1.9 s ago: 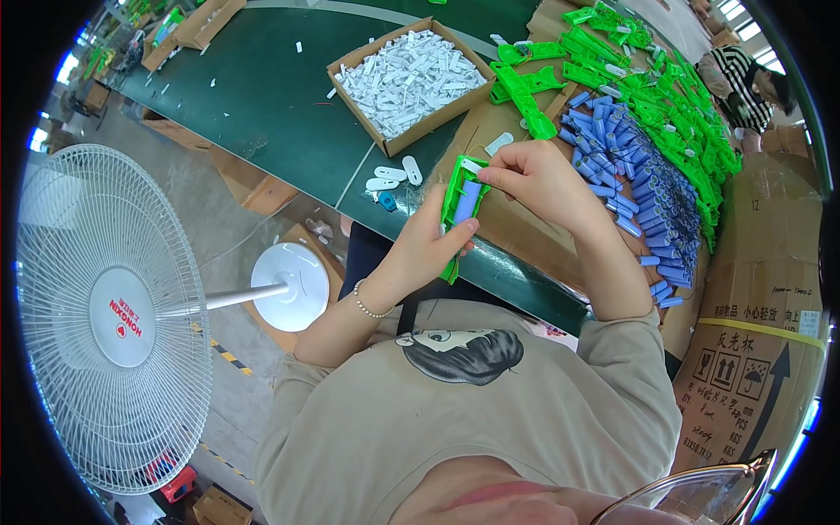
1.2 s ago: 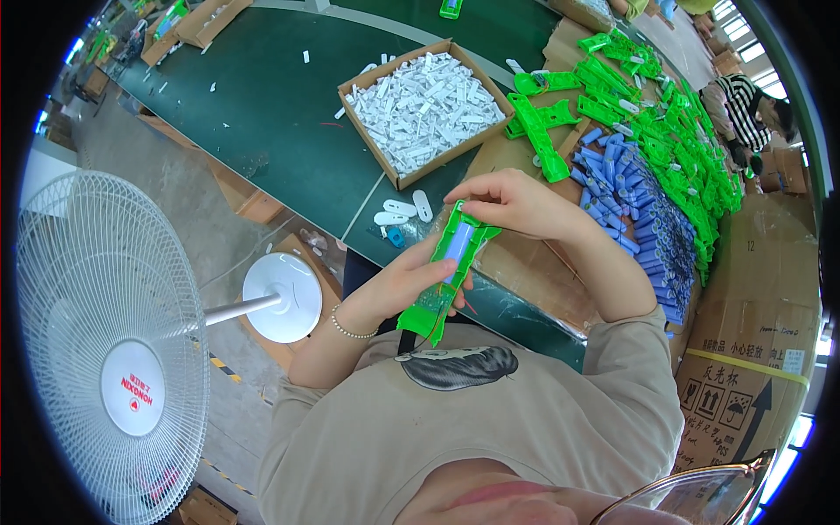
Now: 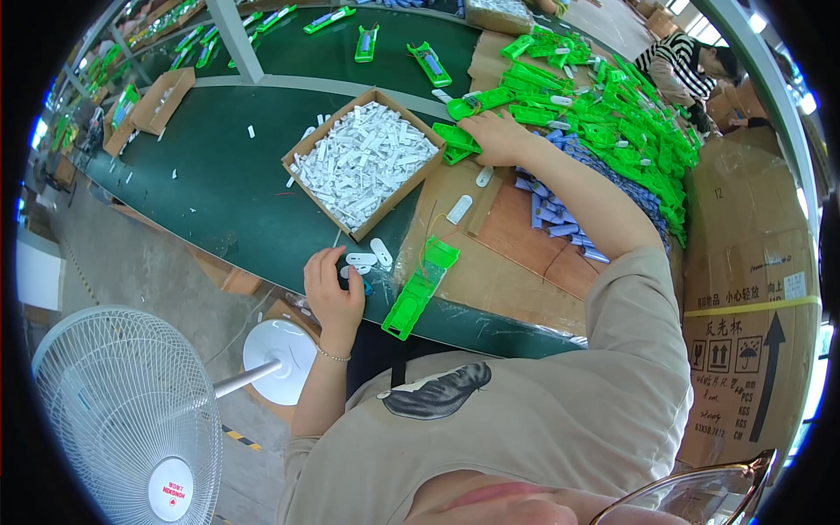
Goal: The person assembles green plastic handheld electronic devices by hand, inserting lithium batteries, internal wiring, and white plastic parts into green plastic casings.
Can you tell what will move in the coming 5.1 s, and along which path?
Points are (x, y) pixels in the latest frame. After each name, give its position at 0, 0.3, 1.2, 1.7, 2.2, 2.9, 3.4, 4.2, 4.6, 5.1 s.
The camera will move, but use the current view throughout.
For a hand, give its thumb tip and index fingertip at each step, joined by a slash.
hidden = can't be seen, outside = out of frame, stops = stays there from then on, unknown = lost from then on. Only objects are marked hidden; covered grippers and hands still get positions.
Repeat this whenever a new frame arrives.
green plastic casing: (480, 102) (480, 102) (455, 117) (415, 229) (366, 249) (411, 268) (459, 299) (462, 334) (450, 281) (435, 274)
bunch of green plastic casings: (462, 139) (626, 47) hidden hidden hidden hidden hidden hidden hidden hidden
white wired plastic panel: hidden hidden hidden hidden (449, 338) (510, 349) (470, 253) (473, 289) hidden hidden
left hand: (351, 269)/(343, 250) (351, 270)/(343, 254) (349, 271)/(342, 253) (402, 266)/(415, 214) (348, 264)/(370, 215) (410, 284)/(416, 242) (460, 330)/(466, 277) (461, 325)/(455, 268) (461, 312)/(446, 259) (441, 297)/(434, 260)
right hand: (484, 154)/(464, 125) (610, 70)/(637, 57) (473, 121)/(450, 111) (432, 292)/(418, 314) (432, 347)/(411, 307) (507, 353)/(490, 318) (497, 277)/(490, 285) (493, 305)/(465, 267) (473, 284)/(466, 250) (451, 317)/(460, 317)

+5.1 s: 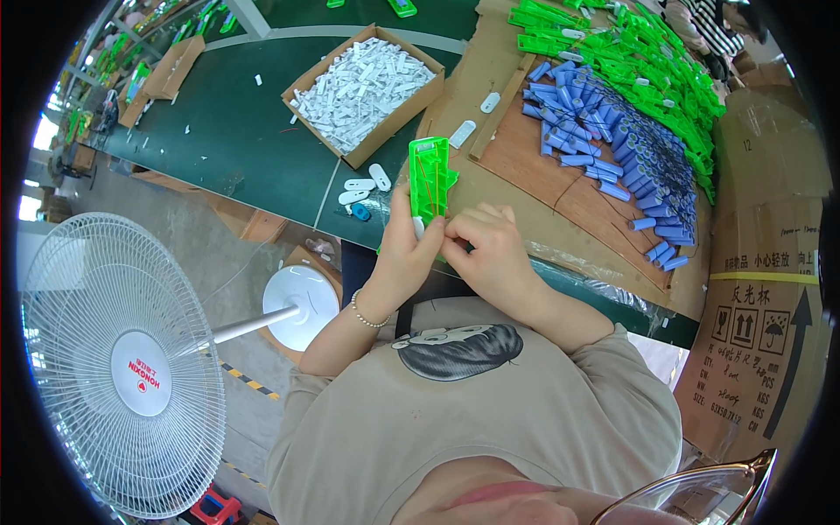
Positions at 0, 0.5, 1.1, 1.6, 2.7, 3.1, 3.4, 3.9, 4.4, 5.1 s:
green plastic casing: (429, 194) (435, 202) (440, 201) (413, 215) (298, 213) (351, 206) (378, 202) (430, 214) (417, 16) (415, 11)
blue lithium battery: hidden hidden (450, 202) (424, 214) (308, 203) (348, 187) (376, 186) (438, 200) (436, 21) (430, 7)
small white plastic clip: hidden hidden hidden hidden (373, 205) (413, 207) (422, 188) (435, 162) hidden hidden
left hand: (435, 220)/(428, 181) (441, 225)/(442, 185) (448, 231)/(443, 185) (434, 245)/(427, 198) (357, 216)/(328, 182) (397, 201)/(381, 174) (415, 198)/(399, 180) (451, 223)/(444, 197) (343, 203)/(329, 178) (363, 204)/(350, 181)
right hand: (445, 240)/(455, 241) (559, 148)/(562, 133) (446, 203)/(459, 181) (427, 195)/(421, 162) (390, 206)/(382, 199) (438, 215)/(434, 202) (450, 199)/(453, 193) (455, 166)/(465, 169) (464, 38)/(459, 39) (441, 124)/(417, 107)

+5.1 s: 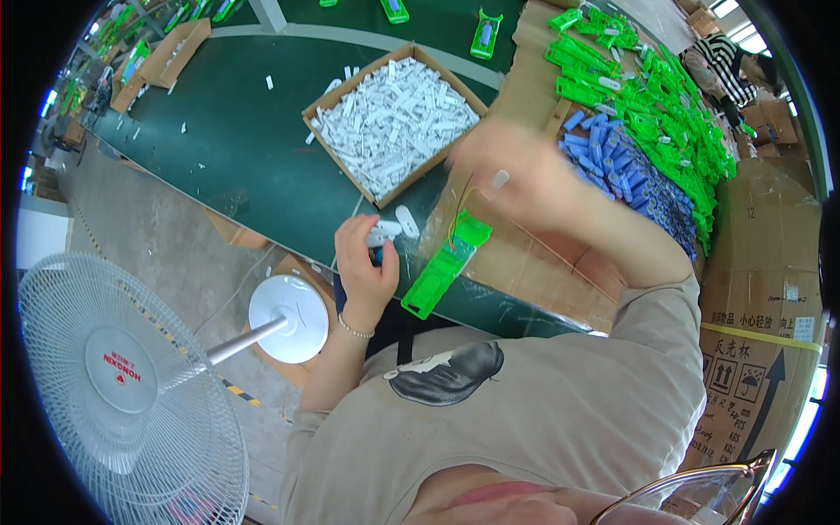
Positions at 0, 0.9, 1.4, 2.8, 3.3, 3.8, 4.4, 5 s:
green plastic casing: (446, 264) (403, 248) (401, 223) (476, 256) (495, 267) (492, 356) (464, 264) (447, 264)
white wired plastic panel: hidden (459, 312) (544, 265) (507, 234) (473, 209) (483, 290) hidden hidden
left hand: (386, 243)/(376, 219) (409, 308)/(436, 233) (414, 283)/(416, 223) (464, 298)/(476, 250) (489, 317)/(481, 255) (488, 340)/(487, 292) (456, 297)/(454, 248) (452, 287)/(453, 242)
right hand: (488, 178)/(469, 157) (456, 346)/(438, 260) (526, 297)/(525, 266) (533, 260)/(530, 236) (518, 250)/(526, 217) (520, 312)/(484, 265) (478, 283)/(480, 279) (553, 221)/(550, 209)

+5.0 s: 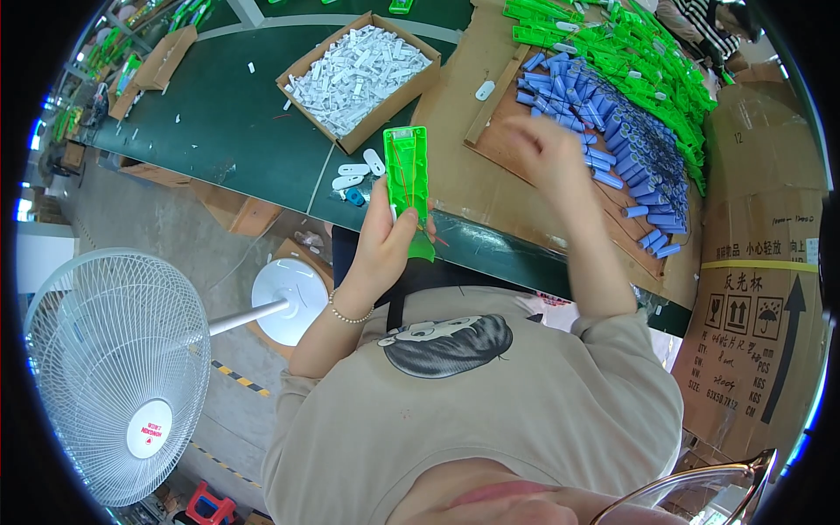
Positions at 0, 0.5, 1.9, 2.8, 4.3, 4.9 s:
green plastic casing: (408, 190) (401, 197) (334, 218) (282, 226) (364, 196) (321, 109)
blue lithium battery: hidden hidden (329, 207) (279, 214) (367, 190) (346, 86)
left hand: (417, 213)/(414, 172) (414, 220)/(414, 175) (396, 226)/(390, 195) (347, 216)/(343, 197) (437, 203)/(419, 165) (350, 195)/(360, 159)
right hand: (516, 146)/(513, 136) (523, 137)/(522, 135) (372, 200)/(367, 171) (349, 89)/(349, 83) (436, 140)/(427, 142) (467, 98)/(454, 96)

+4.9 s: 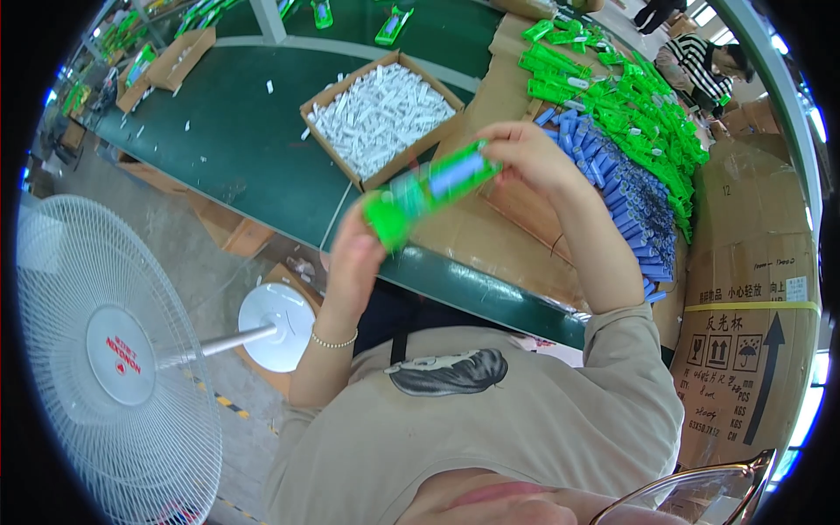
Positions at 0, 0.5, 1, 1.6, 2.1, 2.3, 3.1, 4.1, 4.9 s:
green plastic casing: (430, 192) (448, 20) (453, 35) stops
green plastic casing: hidden (555, 104) (550, 100) (455, 180) (365, 161) (370, 166) (439, 219) (473, 268) (470, 315)
blue lithium battery: (455, 173) (450, 25) (453, 34) stops
white wired plastic panel: hidden hidden hidden hidden (464, 301) (482, 292) (512, 241) (475, 220) (461, 272)
left hand: (372, 240)/(379, 202) (397, 246)/(389, 222) (393, 241)/(389, 221) (451, 231)/(439, 172) (393, 208)/(369, 155) (393, 204)/(362, 158) (425, 237)/(439, 205) (467, 273)/(488, 259) (473, 297)/(466, 227)
right hand: (486, 153)/(473, 149) (458, 59)/(455, 65) (546, 106)/(534, 90) (474, 189)/(450, 130) (439, 298)/(423, 241) (468, 302)/(456, 242) (532, 244)/(489, 246) (495, 216)/(504, 199) (487, 274)/(464, 244)

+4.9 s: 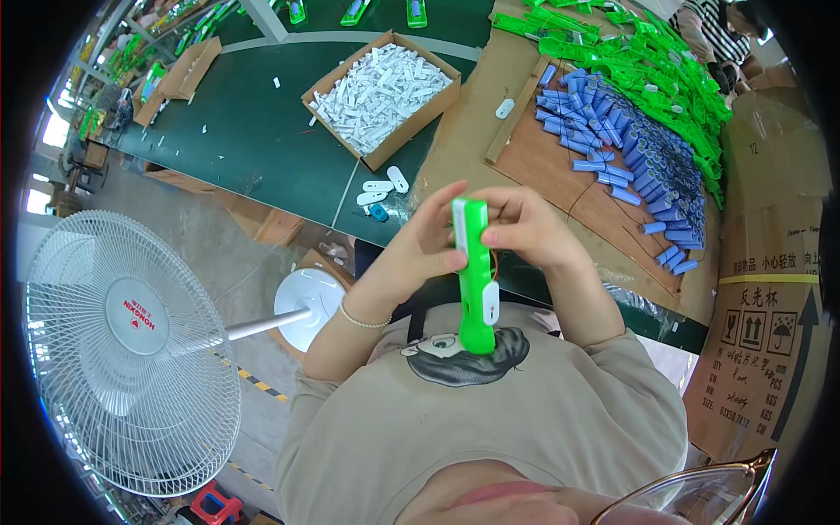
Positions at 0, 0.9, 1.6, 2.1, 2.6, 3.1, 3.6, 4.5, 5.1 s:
green plastic casing: (475, 276) (435, 195) (439, 190) (441, 187) (433, 204) (372, 223) (350, 212) (451, 215) (455, 215)
blue lithium battery: hidden hidden (471, 182) (451, 186) (434, 198) (366, 208) (347, 209) (453, 198) (459, 196)
small white plastic clip: hidden hidden hidden hidden hidden hidden (402, 119) (469, 158) (457, 162)
left hand: (470, 254)/(465, 186) (439, 218)/(439, 181) (445, 219)/(440, 175) (444, 219)/(436, 176) (435, 228)/(428, 183) (370, 219)/(372, 198) (375, 218)/(357, 193) (465, 215)/(461, 199) (467, 213)/(464, 204)
right hand: (483, 230)/(461, 202) (494, 194)/(499, 187) (476, 166)/(485, 147) (446, 179)/(461, 174) (433, 187)/(459, 142) (394, 104)/(390, 100) (401, 129)/(394, 123) (481, 167)/(484, 175) (472, 166)/(486, 174)

